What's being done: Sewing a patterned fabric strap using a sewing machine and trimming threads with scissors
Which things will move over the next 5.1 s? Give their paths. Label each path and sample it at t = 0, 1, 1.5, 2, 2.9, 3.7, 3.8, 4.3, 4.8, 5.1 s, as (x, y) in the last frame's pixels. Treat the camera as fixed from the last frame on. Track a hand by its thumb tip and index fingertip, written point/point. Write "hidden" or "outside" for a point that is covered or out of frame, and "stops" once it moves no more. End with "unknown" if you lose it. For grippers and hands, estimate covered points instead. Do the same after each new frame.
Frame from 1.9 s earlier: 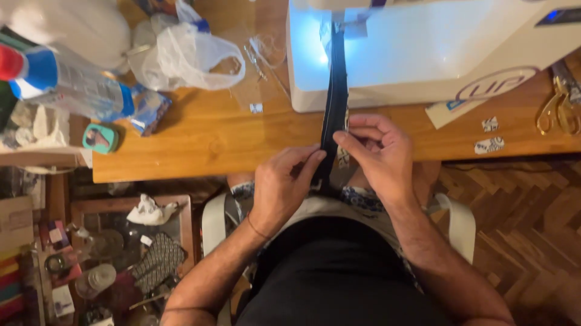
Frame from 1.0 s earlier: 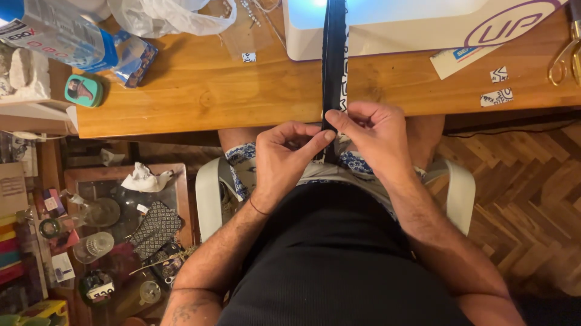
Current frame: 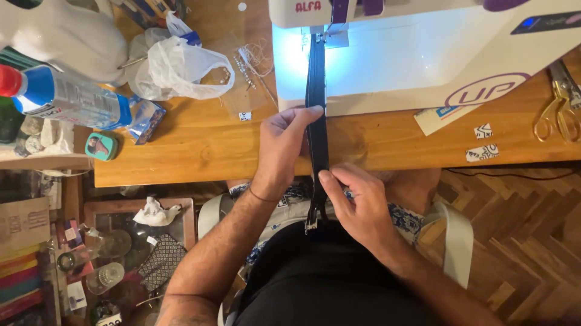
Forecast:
black zipper: (317, 131) (314, 111) (315, 107) (309, 105) (312, 100) (313, 99) (312, 98) (310, 102) (311, 112) (312, 118)
black-and-white patterned fabric strip: hidden (326, 135) (324, 121) (321, 119) (318, 113) (318, 115) (317, 114) (315, 117) (316, 131) (312, 148)
left hand: (319, 111)/(316, 123) (323, 114)/(317, 122) (320, 112)/(312, 121) (304, 80)/(315, 62) (309, 75)/(318, 68) (307, 78)/(316, 72) (305, 76)/(316, 70) (311, 77)/(312, 67) (298, 117)/(316, 77) (295, 125)/(318, 76)
right hand: (321, 171)/(325, 187) (324, 96)/(320, 89) (321, 94)/(313, 90) (321, 86)/(316, 85) (323, 89)/(318, 88) (324, 92)/(316, 93) (324, 92)/(316, 93) (320, 87)/(315, 90) (328, 96)/(319, 96) (332, 104)/(323, 98)

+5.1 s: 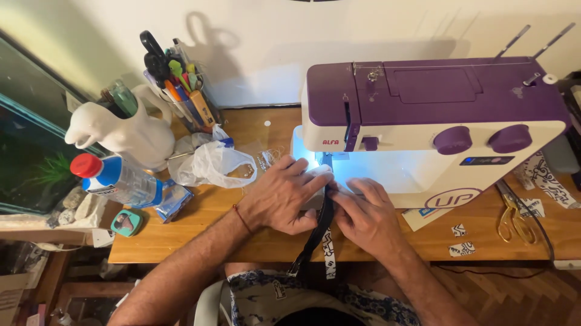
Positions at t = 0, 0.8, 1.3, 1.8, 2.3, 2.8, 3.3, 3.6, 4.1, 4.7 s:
black-and-white patterned fabric strip: (328, 235) (329, 234) (327, 235) (325, 237) (324, 235) (321, 234) (320, 230) (323, 234) (330, 233) (332, 223)
left hand: (314, 215)/(331, 179) (311, 211)/(328, 175) (310, 208)/(321, 176) (312, 205)/(314, 177) (312, 200)/(317, 171) (311, 195)/(316, 169) (311, 191)/(316, 164) (314, 200)/(310, 180) (330, 226)/(331, 214) (321, 227)/(323, 220)
right hand: (341, 201)/(334, 195) (345, 203)/(332, 187) (345, 205)/(333, 185) (344, 209)/(331, 183) (344, 209)/(329, 181) (342, 207)/(329, 177) (339, 205)/(329, 174) (345, 207)/(338, 185) (329, 219)/(328, 216) (329, 215)/(327, 212)

